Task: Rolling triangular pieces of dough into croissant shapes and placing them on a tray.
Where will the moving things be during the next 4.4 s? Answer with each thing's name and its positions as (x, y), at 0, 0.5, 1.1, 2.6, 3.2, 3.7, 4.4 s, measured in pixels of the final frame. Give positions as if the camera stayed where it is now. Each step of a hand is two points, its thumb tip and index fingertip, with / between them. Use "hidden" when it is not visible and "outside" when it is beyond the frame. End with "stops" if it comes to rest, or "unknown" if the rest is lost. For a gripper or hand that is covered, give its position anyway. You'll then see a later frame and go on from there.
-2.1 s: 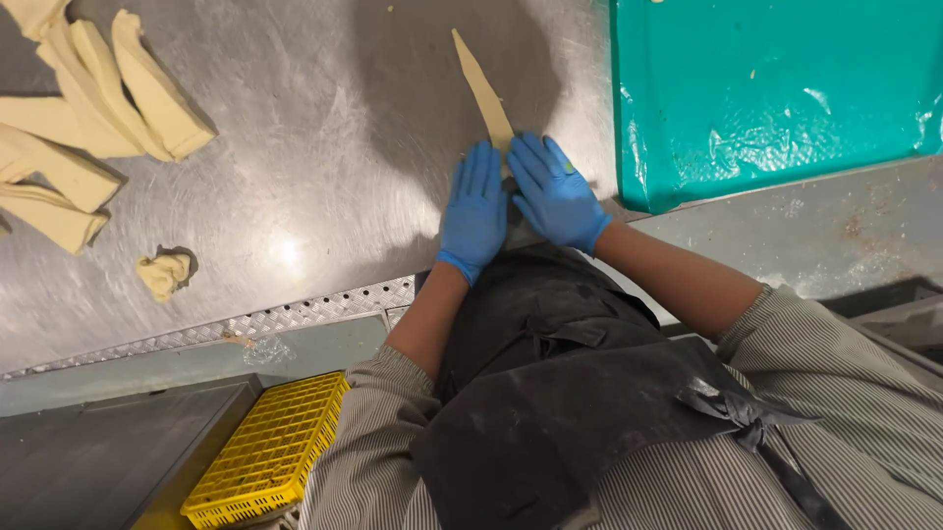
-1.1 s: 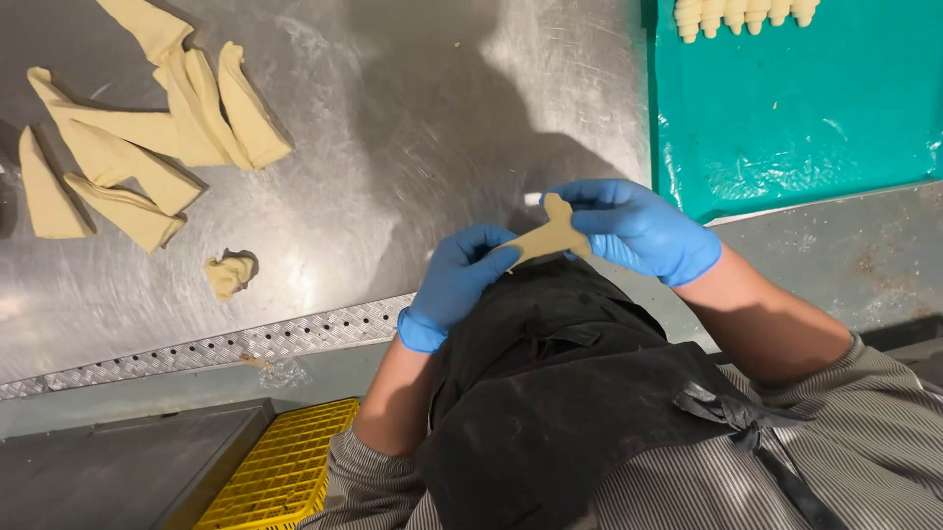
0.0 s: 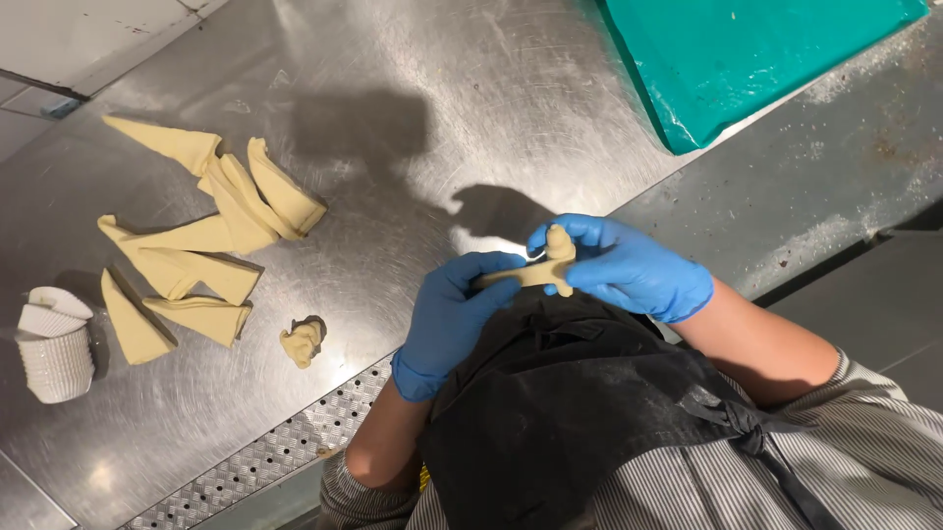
dough triangle / croissant: (553, 265) (598, 253) (795, 152) outside outside stops
dough triangle / croissant: (283, 193) (283, 193) (283, 193) (283, 193) (228, 204) (325, 171) (444, 232)
curved dough triangle: hidden hidden hidden hidden hidden (345, 181) (480, 241)
left hand: (510, 288)/(512, 264) (509, 269)/(513, 249) (662, 197)/(658, 179) (561, 190)/(544, 173) (237, 219)/(236, 199) (333, 193)/(315, 188) (452, 254)/(454, 235)
right hand: (571, 274)/(540, 242) (603, 260)/(567, 224) (735, 195)/(684, 167) outside (672, 68)/(674, 43) (552, 195)/(543, 164) (480, 242)/(470, 212)

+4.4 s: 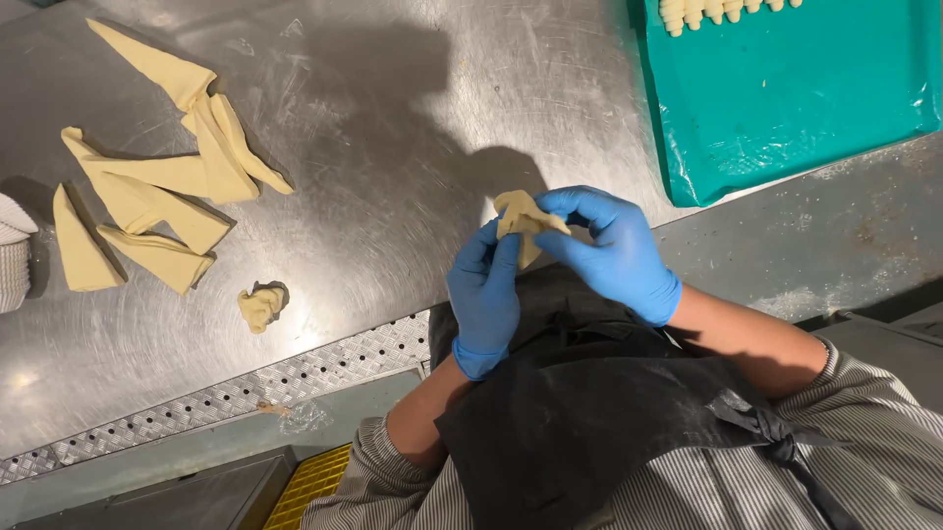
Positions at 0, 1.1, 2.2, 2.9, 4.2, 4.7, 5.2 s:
dough triangle / croissant: (528, 218) (572, 173) (548, 109) (552, 124) (543, 128) (534, 119) (566, 219)
curved dough triangle: (519, 236) (381, 182) stops
left hand: (508, 242)/(509, 223) (536, 225)/(534, 210) (593, 247)/(584, 188) (561, 219)/(554, 192) (548, 219)/(551, 184) (496, 239)/(473, 201) (533, 231)/(531, 233)
right hand: (542, 235)/(539, 204) (573, 172)/(563, 167) (531, 69)/(523, 63) (575, 158)/(568, 143) (558, 212)/(555, 172) (540, 161)/(526, 133) (590, 209)/(567, 184)

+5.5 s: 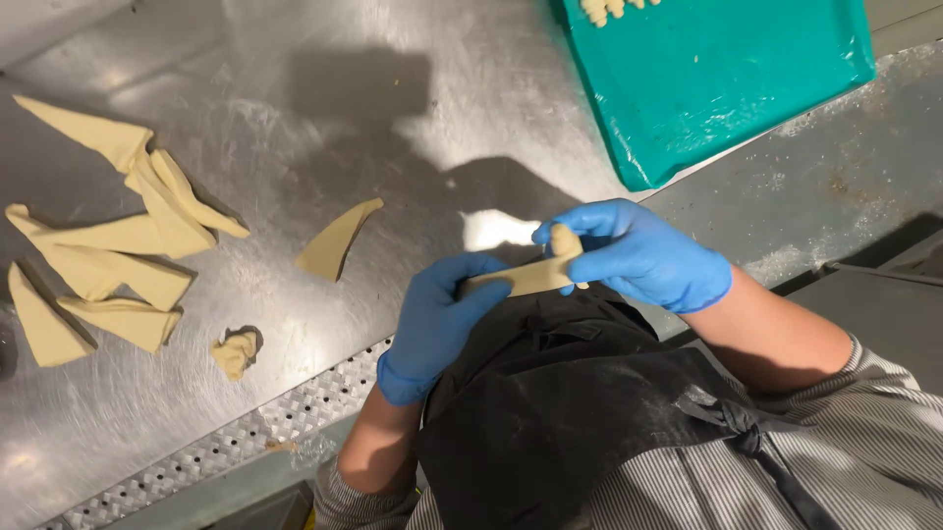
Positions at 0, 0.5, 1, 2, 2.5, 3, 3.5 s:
dough triangle / croissant: (551, 268) (638, 240) (725, 190) (766, 146) (723, 172) outside outside
left hand: (501, 289)/(500, 270) (586, 260)/(583, 239) (649, 215)/(644, 197) (707, 173)/(705, 157) (696, 174)/(679, 154) (620, 181)/(608, 166) (561, 198)/(554, 183)
right hand: (573, 271)/(543, 232) (655, 258)/(616, 219) (747, 191)/(694, 169) (796, 148)/(740, 131) (750, 165)/(708, 151) outside outside

